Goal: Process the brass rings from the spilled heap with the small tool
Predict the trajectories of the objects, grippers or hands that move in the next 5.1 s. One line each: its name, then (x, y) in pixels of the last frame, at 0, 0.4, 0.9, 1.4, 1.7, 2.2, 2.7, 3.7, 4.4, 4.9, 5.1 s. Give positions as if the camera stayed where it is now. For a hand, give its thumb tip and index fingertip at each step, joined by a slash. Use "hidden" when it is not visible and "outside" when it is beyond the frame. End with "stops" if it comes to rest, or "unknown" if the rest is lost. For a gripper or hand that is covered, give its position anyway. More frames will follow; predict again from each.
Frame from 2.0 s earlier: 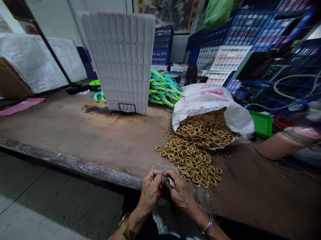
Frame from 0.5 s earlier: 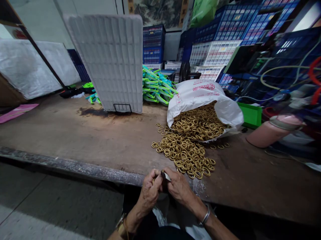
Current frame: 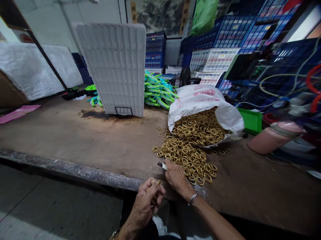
small white-handled blade tool: (163, 165) (158, 156) (176, 162) (175, 173) (173, 173) (174, 174) (174, 178) (167, 168) (159, 159) (179, 158) (185, 161)
handful of brass rings: (153, 200) (149, 195) (157, 186) (153, 181) (156, 183) (154, 184) (154, 184) (154, 190) (153, 194) (156, 186) (161, 184)
brass ring: hidden hidden (167, 162) (163, 173) (166, 176) (164, 178) (166, 180) (166, 184) (157, 188) hidden hidden
left hand: (156, 182)/(161, 192) (155, 180)/(156, 178) (159, 171)/(159, 175) (163, 173)/(163, 177) (166, 177)/(166, 183) (166, 178)/(164, 185) (165, 178)/(164, 186) (164, 184)/(163, 192) (155, 179)/(156, 183) (159, 173)/(157, 177) (165, 170)/(164, 170)
right hand: (170, 169)/(165, 166) (165, 158)/(161, 155) (168, 159)/(168, 164) (167, 172)/(166, 172) (167, 173)/(168, 180) (166, 174)/(166, 180) (169, 177)/(168, 183) (174, 173)/(169, 170) (165, 160)/(161, 158) (176, 157)/(175, 160) (180, 158)/(179, 163)

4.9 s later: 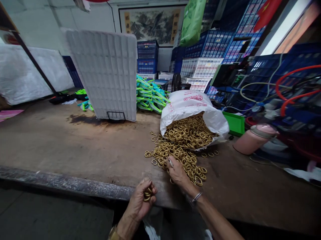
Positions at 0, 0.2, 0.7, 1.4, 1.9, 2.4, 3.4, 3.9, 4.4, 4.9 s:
small white-handled blade tool: (171, 163) (176, 165) (174, 178) (172, 180) (174, 185) (166, 188) (154, 168) (150, 164) (160, 172) (178, 181)
handful of brass rings: (147, 194) (153, 191) (154, 182) (152, 189) (151, 190) (150, 192) hidden hidden hidden hidden
brass ring: hidden hidden (165, 182) (164, 185) (163, 185) (161, 191) hidden hidden hidden hidden
left hand: (151, 180)/(149, 184) (157, 176)/(156, 176) (165, 177)/(164, 181) (164, 184)/(163, 189) (161, 184)/(161, 190) (161, 185)/(159, 190) unknown
right hand: (168, 162)/(167, 165) (172, 162)/(171, 167) (168, 176)/(169, 182) (165, 181)/(166, 185) (168, 182)/(168, 188) (172, 194)/(164, 191) (161, 173)/(156, 166) (158, 168)/(156, 160) (165, 176)/(160, 173) (169, 184)/(171, 188)

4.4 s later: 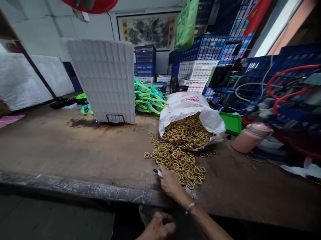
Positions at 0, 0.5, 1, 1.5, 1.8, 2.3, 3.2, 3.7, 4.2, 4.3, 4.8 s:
small white-handled blade tool: (159, 173) (176, 180) (176, 184) (175, 186) (174, 186) (166, 194) (176, 179) (178, 177) (173, 181) (175, 181) (179, 177)
brass ring: hidden (168, 190) (170, 196) (166, 192) (166, 192) (162, 192) (160, 198) (161, 201) hidden hidden hidden
left hand: (177, 222)/(175, 229) (163, 190)/(164, 184) (167, 198)/(173, 196) (167, 193)/(168, 201) (165, 191)/(166, 199) (163, 191)/(163, 199) (160, 191)/(163, 192) (165, 186)/(165, 189) (170, 183)/(170, 186) (170, 182)/(171, 186) (166, 179)/(167, 184)
right hand: (164, 176)/(159, 174) (168, 183)/(170, 188) (167, 188)/(168, 189) (167, 186)/(170, 195) (169, 187)/(169, 194) (172, 199)/(164, 196) (179, 180)/(177, 176) (180, 180)/(177, 180) (175, 182)/(171, 181) (175, 182)/(172, 182) (176, 176)/(175, 170)

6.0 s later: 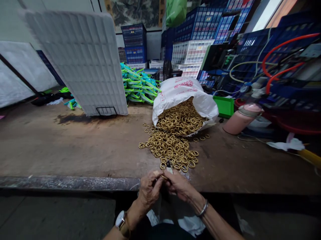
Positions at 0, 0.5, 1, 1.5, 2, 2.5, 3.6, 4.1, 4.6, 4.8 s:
small white-handled blade tool: (169, 168) (169, 170) (171, 173) (164, 176) (170, 172) (169, 166) (171, 169) (166, 177) (164, 177) (166, 170)
brass ring: hidden hidden hidden hidden hidden hidden (162, 172) (160, 176) (159, 178) (162, 180)
left hand: (161, 180)/(164, 173) (162, 175)/(163, 183) (159, 173)/(161, 178) (161, 174)/(160, 179) (162, 180)/(166, 189) (157, 174)/(158, 179) (162, 173)/(163, 181) (161, 172)/(161, 178) (161, 176)/(161, 183) (159, 179)/(161, 185)
right hand: (161, 170)/(165, 177) (162, 170)/(165, 176) (165, 172)/(164, 176) (170, 181)/(162, 177) (176, 176)/(171, 172) (176, 167)/(171, 163) (163, 170)/(166, 174) (169, 179)/(164, 178) (171, 179)/(165, 175) (173, 175)/(167, 171)

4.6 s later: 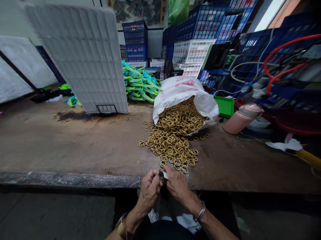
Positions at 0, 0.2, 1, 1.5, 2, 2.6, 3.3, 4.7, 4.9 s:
small white-handled blade tool: (164, 175) (166, 169) (165, 162) (165, 165) (165, 170) (162, 172) (162, 163) (166, 161) (166, 162)
handful of brass rings: hidden hidden (152, 183) hidden hidden hidden (146, 179) hidden hidden
brass ring: hidden hidden (162, 166) (158, 169) (159, 167) (157, 171) hidden hidden hidden
left hand: (161, 174)/(161, 181) (160, 177)/(161, 182) (156, 167)/(156, 170) (159, 168)/(158, 174) (157, 168)/(157, 173) (158, 170)/(156, 177) (148, 168)/(150, 168) (157, 166)/(158, 171) (156, 167)/(157, 171)
right hand: (171, 177)/(165, 173) (173, 174)/(167, 169) (167, 164)/(163, 161) (160, 164)/(161, 168) (164, 171)/(162, 173) (166, 177)/(160, 174) (166, 165)/(165, 161) (159, 162)/(160, 167) (160, 162)/(160, 167)

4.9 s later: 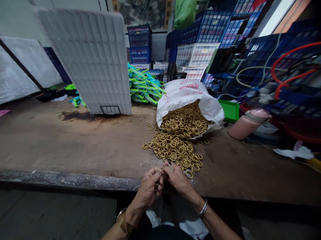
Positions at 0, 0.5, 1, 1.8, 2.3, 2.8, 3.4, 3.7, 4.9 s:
small white-handled blade tool: (171, 165) (165, 173) (160, 171) (162, 170) (166, 173) (171, 176) (170, 184) (173, 185) (192, 174)
handful of brass rings: hidden hidden (149, 193) hidden hidden hidden hidden hidden (165, 202)
brass ring: (162, 171) (161, 172) (157, 176) hidden hidden hidden hidden hidden hidden
brass ring: hidden hidden hidden hidden hidden (162, 184) (160, 190) (160, 189) (169, 193)
left hand: (161, 170)/(161, 175) (162, 170)/(161, 175) (153, 175)/(153, 179) unknown
right hand: (164, 165)/(164, 171) (168, 177)/(163, 175) stops

